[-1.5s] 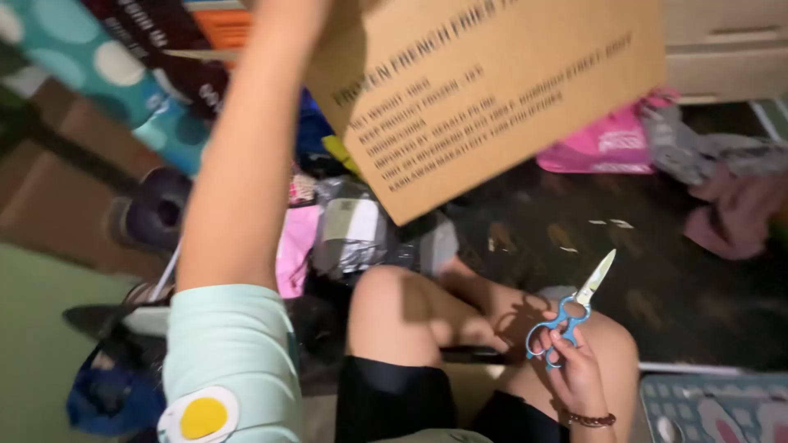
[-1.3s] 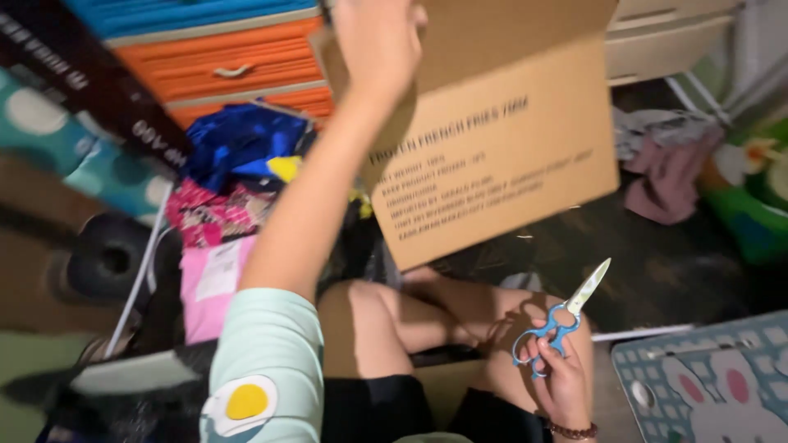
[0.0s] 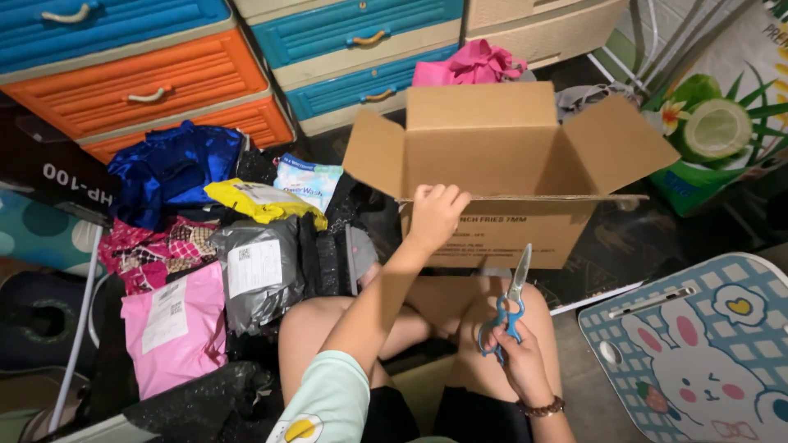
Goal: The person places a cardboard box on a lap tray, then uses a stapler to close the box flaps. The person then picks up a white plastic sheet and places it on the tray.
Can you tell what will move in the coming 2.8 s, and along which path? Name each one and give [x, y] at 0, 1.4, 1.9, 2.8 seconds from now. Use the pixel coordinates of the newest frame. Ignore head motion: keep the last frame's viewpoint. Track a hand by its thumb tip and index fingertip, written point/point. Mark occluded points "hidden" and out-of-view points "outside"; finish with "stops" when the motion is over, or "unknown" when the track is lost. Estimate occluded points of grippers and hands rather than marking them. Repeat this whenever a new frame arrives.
brown cardboard box: [499, 178] [452, 189] [467, 166] [449, 168]
blue-handled scissors: [512, 300] [607, 266] [573, 279] outside
folding lap tray with bunny print: [702, 363] [702, 363] [702, 363] outside
left hand: [463, 204]/[468, 198] [448, 224]/[452, 207] [458, 211]/[459, 191] [419, 225]/[394, 186]
right hand: [498, 331]/[494, 329] [601, 283]/[591, 272] [568, 288]/[569, 282] outside

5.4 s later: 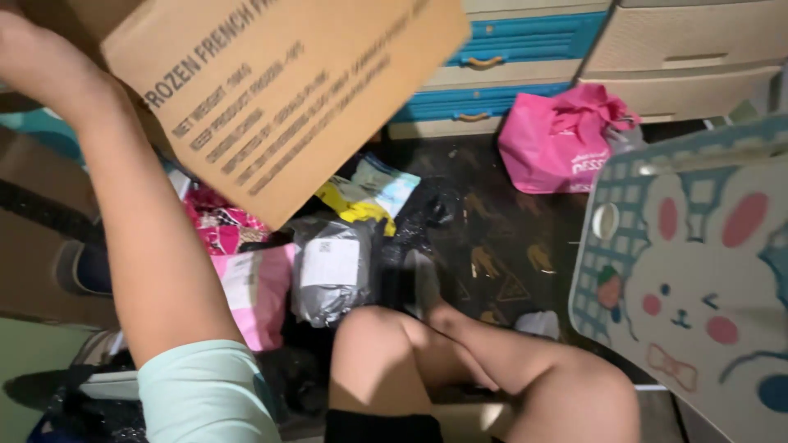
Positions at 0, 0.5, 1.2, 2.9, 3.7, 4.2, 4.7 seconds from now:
brown cardboard box: [277, 86] [224, 84] [216, 113] [232, 95] [327, 94] [318, 119] [296, 101]
blue-handled scissors: hidden hidden hidden hidden [672, 223] [658, 231] [600, 230]
folding lap tray with bunny print: hidden [605, 271] [593, 265] hidden [574, 259] [564, 254] [538, 256]
left hand: [7, 1]/outside [40, 15]/outside [93, 146]/[64, 144] [147, 125]/[142, 126] [226, 90]/[227, 93] [193, 107]/[196, 109] [189, 105]/[169, 103]

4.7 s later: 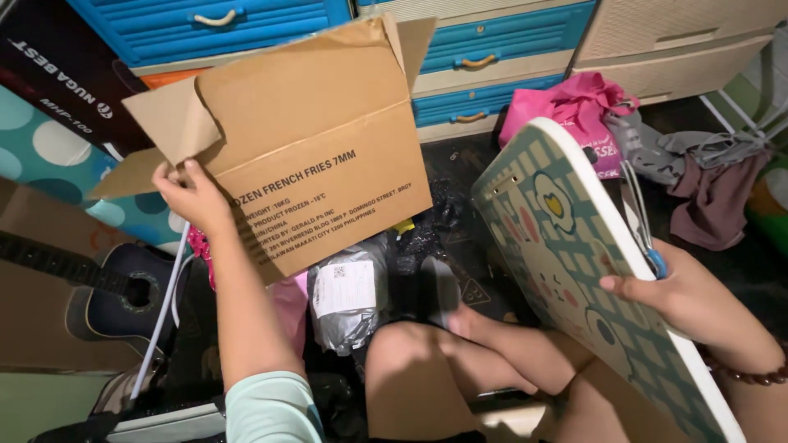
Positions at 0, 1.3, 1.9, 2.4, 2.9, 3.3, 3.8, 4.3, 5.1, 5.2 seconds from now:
brown cardboard box: [302, 154] [302, 134] stops
blue-handled scissors: [646, 240] [705, 247] outside outside outside outside outside outside outside outside
folding lap tray with bunny print: [573, 265] [604, 262] [669, 306] [641, 335] [624, 371] [578, 375] [547, 374] [561, 385] [550, 373] [551, 372]
left hand: [187, 163]/[167, 164] [460, 264]/[453, 249] [524, 256]/[521, 251] [418, 177]/[444, 175] [362, 242]/[379, 248] [347, 277]/[367, 288] [334, 289]/[342, 307] [391, 353]/[397, 343] [406, 368]/[400, 356] [381, 355]/[381, 353]
right hand: [606, 282]/[609, 264] [648, 289]/[643, 272] outside outside outside outside outside outside outside/[666, 432] outside/[677, 431]

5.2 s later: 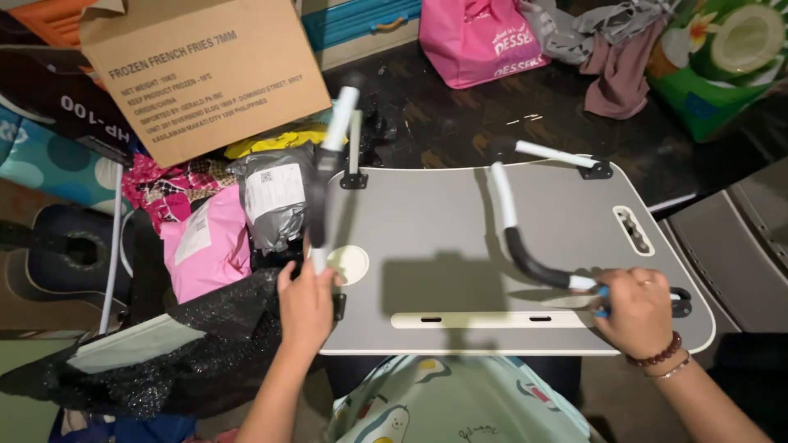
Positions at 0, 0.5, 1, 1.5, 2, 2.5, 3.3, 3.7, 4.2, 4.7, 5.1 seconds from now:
blue-handled scissors: [589, 299] [725, 312] [749, 256] [677, 249] [688, 227] [746, 174] [693, 110] [639, 177] [597, 174] [596, 163] [591, 166]
folding lap tray with bunny print: [492, 258] [473, 248] [477, 250] [484, 256] [513, 197] [567, 100] [533, 119] [531, 107] [519, 115] [518, 102] [515, 106]
left hand: [330, 270]/[332, 270] [280, 286]/[294, 280] [308, 265]/[314, 239] [326, 266]/[334, 236] [333, 194]/[325, 178] [410, 62]/[396, 23] [409, 75]/[398, 61] [420, 152]/[406, 125] [408, 164]/[413, 143] [402, 169]/[412, 141] [401, 162]/[410, 139]
right hand: [594, 299]/[599, 285] [784, 292]/[746, 288] [711, 259]/[710, 245] [657, 272]/[658, 236] [705, 198]/[703, 196] [730, 159]/[739, 152] [673, 115]/[685, 116] [631, 171]/[643, 162] [591, 184]/[603, 167] [590, 175]/[601, 159] [585, 177]/[598, 157]

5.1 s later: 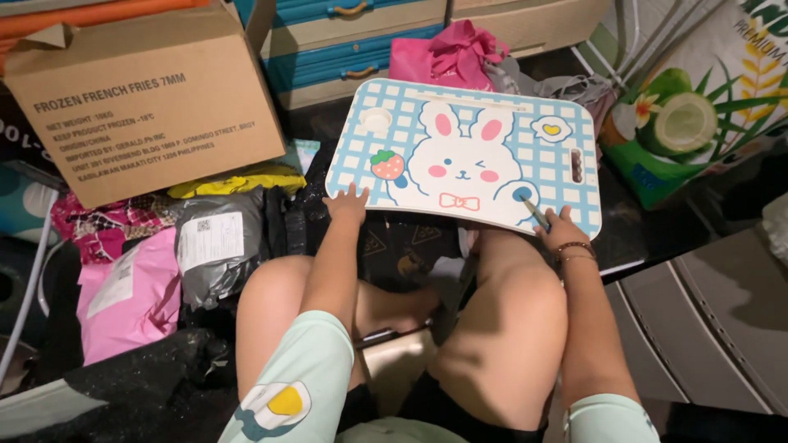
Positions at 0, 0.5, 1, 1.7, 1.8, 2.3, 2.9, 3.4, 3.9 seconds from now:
blue-handled scissors: [539, 217] [539, 211] [535, 206] [581, 212] [576, 202] [570, 214] [600, 239] [606, 225] [594, 213]
folding lap tray with bunny print: [468, 158] [461, 150] [461, 147] [486, 142] [481, 143] [458, 162] [454, 179] [452, 188] [452, 195]
left hand: [358, 208]/[367, 186] [355, 208]/[366, 192] [344, 193]/[347, 187] [349, 161]/[328, 153] [346, 163]/[329, 165] [332, 183]/[333, 182] [325, 210]/[324, 211] [332, 241]/[333, 244] [323, 239]/[317, 231]
right hand: [534, 227]/[546, 209] [532, 221]/[543, 201] [532, 219]/[541, 200] [569, 221]/[576, 200] [573, 217]/[579, 191] [561, 218]/[568, 207] [584, 241]/[599, 237] [590, 229]/[597, 225] [582, 222]/[598, 201]

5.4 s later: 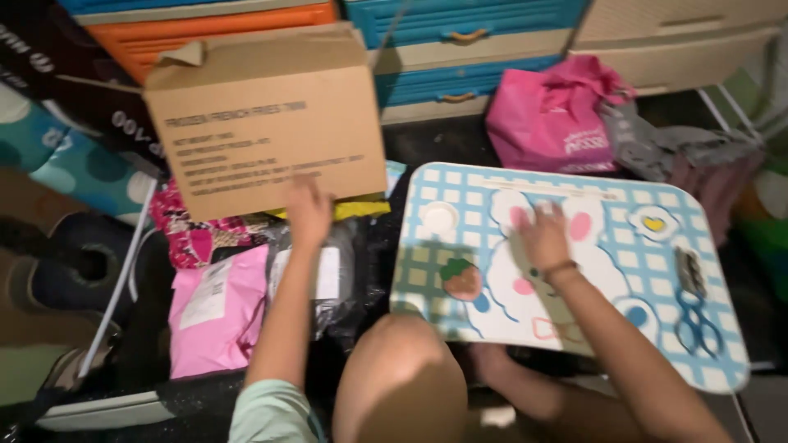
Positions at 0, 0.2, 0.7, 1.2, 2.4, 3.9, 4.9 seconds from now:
brown cardboard box: [268, 123] [274, 118] [289, 130] [291, 106] [547, 169] [555, 200] [555, 200]
black stapler: hidden hidden hidden hidden hidden outside [763, 326]
left hand: [327, 192]/[303, 173] [218, 160]/[183, 157] [179, 144]/[196, 148] [123, 134]/[122, 118] [464, 278]/[459, 221] outside [490, 254]/[485, 195]
right hand: [525, 229]/[531, 217] [430, 174]/[443, 155] [374, 121]/[368, 116] [453, 119]/[443, 100] [727, 263]/[702, 248] outside [717, 321]/[756, 330]

